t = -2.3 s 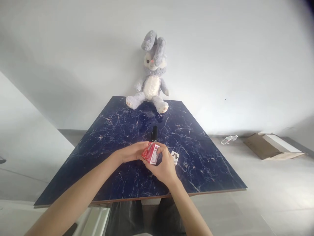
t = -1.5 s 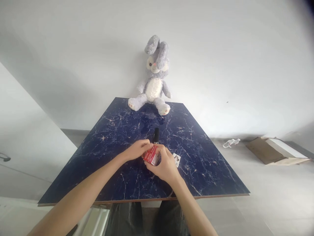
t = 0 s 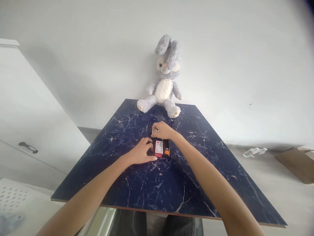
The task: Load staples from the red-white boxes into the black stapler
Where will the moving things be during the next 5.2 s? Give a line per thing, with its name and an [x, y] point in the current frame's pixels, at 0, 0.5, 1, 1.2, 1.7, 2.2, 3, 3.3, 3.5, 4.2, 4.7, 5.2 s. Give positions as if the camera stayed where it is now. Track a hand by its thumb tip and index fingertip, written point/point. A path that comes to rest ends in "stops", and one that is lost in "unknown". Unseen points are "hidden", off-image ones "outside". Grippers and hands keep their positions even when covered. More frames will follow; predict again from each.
black stapler with orange button: [166, 147] [167, 144] [185, 140] [203, 134] [206, 133] [205, 137] stops
red-white staple box: [159, 147] [158, 147] [176, 142] [194, 136] [198, 135] stops
red-white staple box: [158, 154] [158, 153] [176, 148] [195, 142] [198, 140] stops
red-white staple box: [158, 156] [158, 156] [176, 150] [194, 144] [198, 143] stops
small white printed box: [157, 130] [160, 138] [176, 134] [193, 130] [197, 128] [195, 130] stops
left hand: [157, 158]/[153, 152] [159, 159]/[157, 145] [179, 154]/[177, 142] [198, 147]/[192, 139] [195, 139]/[190, 139] [159, 134]/[161, 126] [162, 136]/[163, 138] [162, 136]/[163, 138] [162, 135]/[163, 138] [162, 136]/[163, 138] [161, 143]/[164, 140] [162, 146]/[164, 140]
right hand: [152, 136]/[153, 132] [174, 136]/[170, 139] [185, 135]/[184, 139] [205, 131]/[202, 138] [217, 129]/[217, 131] [164, 139]/[163, 141] [167, 139]/[165, 142] [167, 139]/[166, 142] [167, 139]/[166, 141] [167, 139]/[166, 141] [166, 141]/[167, 144] [165, 141]/[166, 143]

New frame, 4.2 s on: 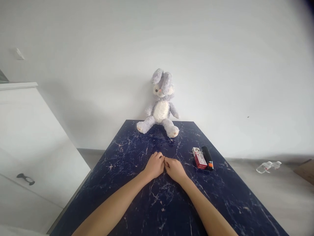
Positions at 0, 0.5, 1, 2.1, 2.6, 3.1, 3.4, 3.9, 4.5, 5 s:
black stapler with orange button: [208, 158] [208, 158] [208, 158] [174, 154] [139, 158] [130, 158] [131, 158] [129, 160] [126, 162] [126, 162]
red-white staple box: [201, 159] [201, 159] [201, 159] [165, 154] [133, 152] [125, 152] [124, 152] [124, 152] [121, 149] [126, 147]
small white printed box: [196, 151] [196, 151] [196, 151] [168, 147] [164, 144] hidden hidden hidden hidden hidden
left hand: [162, 161]/[164, 163] [162, 170]/[165, 166] [163, 173]/[165, 165] [171, 168]/[169, 153] [135, 166]/[136, 151] [125, 165]/[126, 149] [122, 158]/[123, 150] [122, 159]/[123, 150] [116, 150]/[117, 146] [121, 155]/[122, 154]
right hand: [168, 164]/[167, 167] [167, 167]/[168, 170] [166, 166]/[168, 169] [169, 154]/[172, 156] [165, 148]/[165, 142] [142, 151]/[136, 146] [141, 154]/[136, 151] [142, 156]/[140, 154] [147, 152]/[144, 151] [145, 146]/[144, 146]

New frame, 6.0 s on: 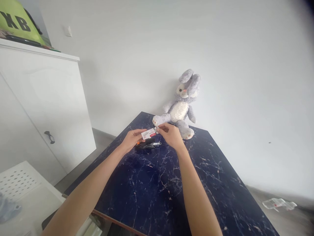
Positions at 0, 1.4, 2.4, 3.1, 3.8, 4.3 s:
red-white staple box: [149, 134] [149, 131] [143, 133] [133, 137] hidden hidden
left hand: [146, 134]/[147, 131] [144, 133]/[146, 130] [143, 132]/[144, 129] [133, 135]/[135, 134] [145, 145]/[146, 141] [138, 141]/[139, 136]
right hand: [158, 129]/[158, 129] [159, 128]/[155, 127] [148, 132]/[146, 132] [160, 141]/[161, 141] [155, 146]/[155, 136] [155, 146]/[153, 134]

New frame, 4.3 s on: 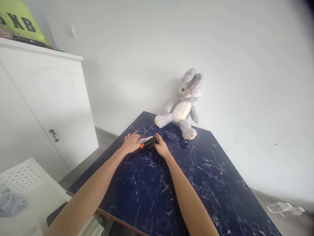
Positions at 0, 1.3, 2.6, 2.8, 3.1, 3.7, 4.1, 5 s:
black stapler with orange button: [149, 143] [153, 149] [148, 143] [148, 143] [148, 143] [153, 149] [180, 178] [189, 170]
red-white staple box: hidden hidden [137, 150] [137, 150] [137, 150] [142, 155] [162, 178] [174, 179]
red-white staple box: hidden hidden [140, 142] [140, 142] [140, 142] [157, 158] [173, 172] [185, 166]
small white printed box: [149, 138] [148, 136] [143, 135] [143, 135] [143, 135] [163, 149] [184, 163] [201, 160]
left hand: [140, 141]/[141, 136] [147, 145]/[148, 137] [182, 167]/[184, 160] [183, 162]/[182, 156] [183, 161]/[184, 156] [152, 142]/[155, 140] [173, 159]/[176, 157] [171, 181]/[173, 175]
right hand: [157, 146]/[155, 134] [151, 155]/[152, 143] [186, 159]/[186, 151] [185, 161]/[187, 154] [186, 161]/[188, 154] [186, 160]/[187, 155] [186, 179]/[181, 163] [192, 173]/[191, 164]

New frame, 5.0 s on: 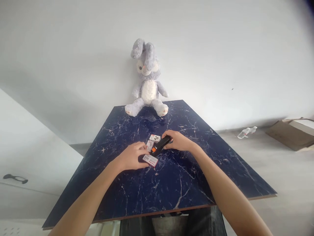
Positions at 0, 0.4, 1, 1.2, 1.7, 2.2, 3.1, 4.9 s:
red-white staple box: [150, 160] [146, 146] [148, 145] [149, 144] [141, 141] [137, 144] [140, 143] [146, 144]
left hand: [149, 163]/[150, 157] [143, 145]/[146, 146] [143, 146]/[146, 138] [141, 146]/[144, 142] [135, 139]/[137, 138] [132, 138]/[135, 137] [134, 137]/[136, 137] [138, 143]/[141, 141]
right hand: [165, 147]/[163, 139] [164, 144]/[160, 133] [150, 147]/[148, 139] [149, 147]/[150, 140] [157, 137]/[155, 138] [148, 152]/[150, 150] [149, 149]/[152, 148] [154, 139]/[153, 144]

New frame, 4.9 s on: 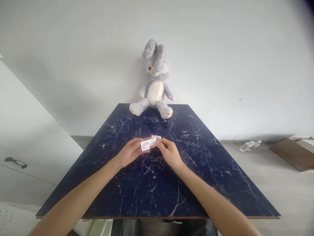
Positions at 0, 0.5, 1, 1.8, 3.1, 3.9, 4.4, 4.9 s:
black stapler with orange button: [164, 145] [164, 145] [164, 145] [164, 145] [159, 143] stops
red-white staple box: [148, 145] [148, 145] [148, 145] hidden [124, 145] stops
left hand: [140, 143]/[143, 142] [140, 142]/[143, 142] [142, 143]/[147, 140] [138, 139]/[142, 137] [147, 146]/[149, 143] stops
right hand: [157, 141]/[155, 146] [158, 142]/[157, 148] [157, 145]/[153, 148] [179, 138]/[176, 136] [180, 145]/[179, 145] [171, 146]/[170, 147] stops

